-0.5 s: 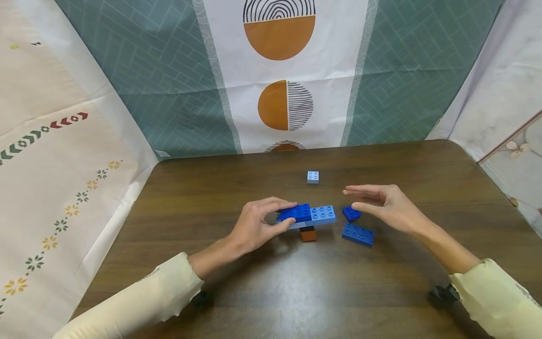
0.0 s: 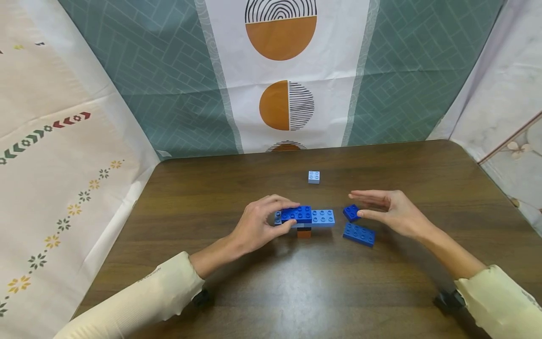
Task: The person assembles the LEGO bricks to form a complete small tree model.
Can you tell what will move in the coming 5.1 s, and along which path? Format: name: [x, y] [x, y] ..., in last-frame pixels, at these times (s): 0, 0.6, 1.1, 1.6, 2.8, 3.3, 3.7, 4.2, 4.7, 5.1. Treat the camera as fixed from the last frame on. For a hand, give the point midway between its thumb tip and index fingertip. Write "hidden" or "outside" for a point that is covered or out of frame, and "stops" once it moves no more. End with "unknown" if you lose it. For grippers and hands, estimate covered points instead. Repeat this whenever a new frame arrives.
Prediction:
small dark blue square brick: [351, 213] [351, 213] [352, 213] [350, 205] [319, 211] stops
right hand: [353, 203] [350, 207] [349, 210] [347, 203] [317, 211] [316, 213] [315, 214] [308, 213] stops

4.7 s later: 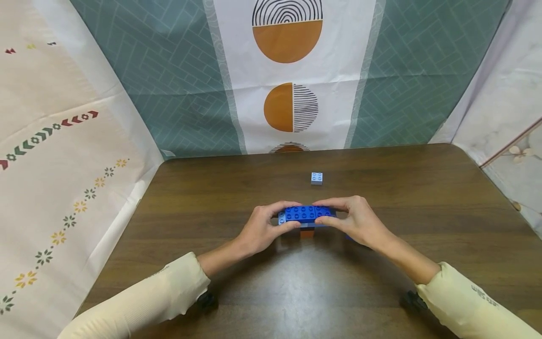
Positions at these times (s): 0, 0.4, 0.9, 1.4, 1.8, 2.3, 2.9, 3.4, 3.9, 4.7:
blue rectangular brick: [360, 237] [360, 237] [360, 237] [360, 237] [360, 237] [360, 237] [360, 230] [353, 198] [318, 201] [306, 211]
right hand: [313, 215] [312, 214] [312, 214] [333, 212] [353, 226] [359, 234] [359, 229] [355, 200] [321, 201] [308, 210]

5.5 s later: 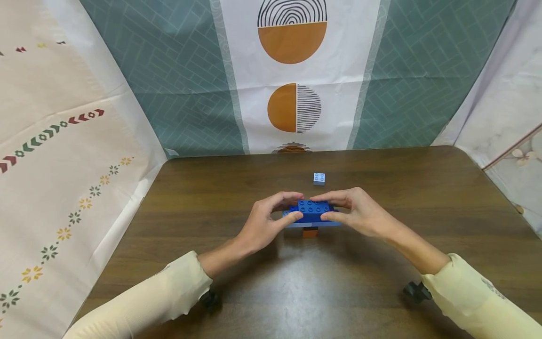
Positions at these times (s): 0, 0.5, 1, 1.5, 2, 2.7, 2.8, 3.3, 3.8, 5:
small light blue square brick: [319, 179] [319, 179] [319, 179] [319, 179] [319, 179] [319, 179] [319, 179] [319, 179] [317, 179] [313, 202]
left hand: [300, 207] [299, 208] [298, 207] [298, 207] [298, 200] [311, 170] [312, 171] [317, 175] [314, 178] [310, 202]

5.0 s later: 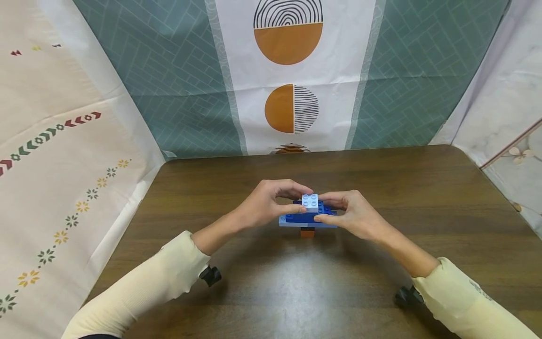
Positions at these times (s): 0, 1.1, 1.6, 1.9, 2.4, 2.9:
blue rectangular brick: [321, 208] [320, 208] [316, 209] [313, 210] [308, 212] [308, 210]
left hand: [307, 203] [303, 204] [304, 205] [304, 205] [302, 210] [289, 216]
right hand: [313, 210] [313, 209] [309, 204] [310, 204] [311, 209] [326, 217]

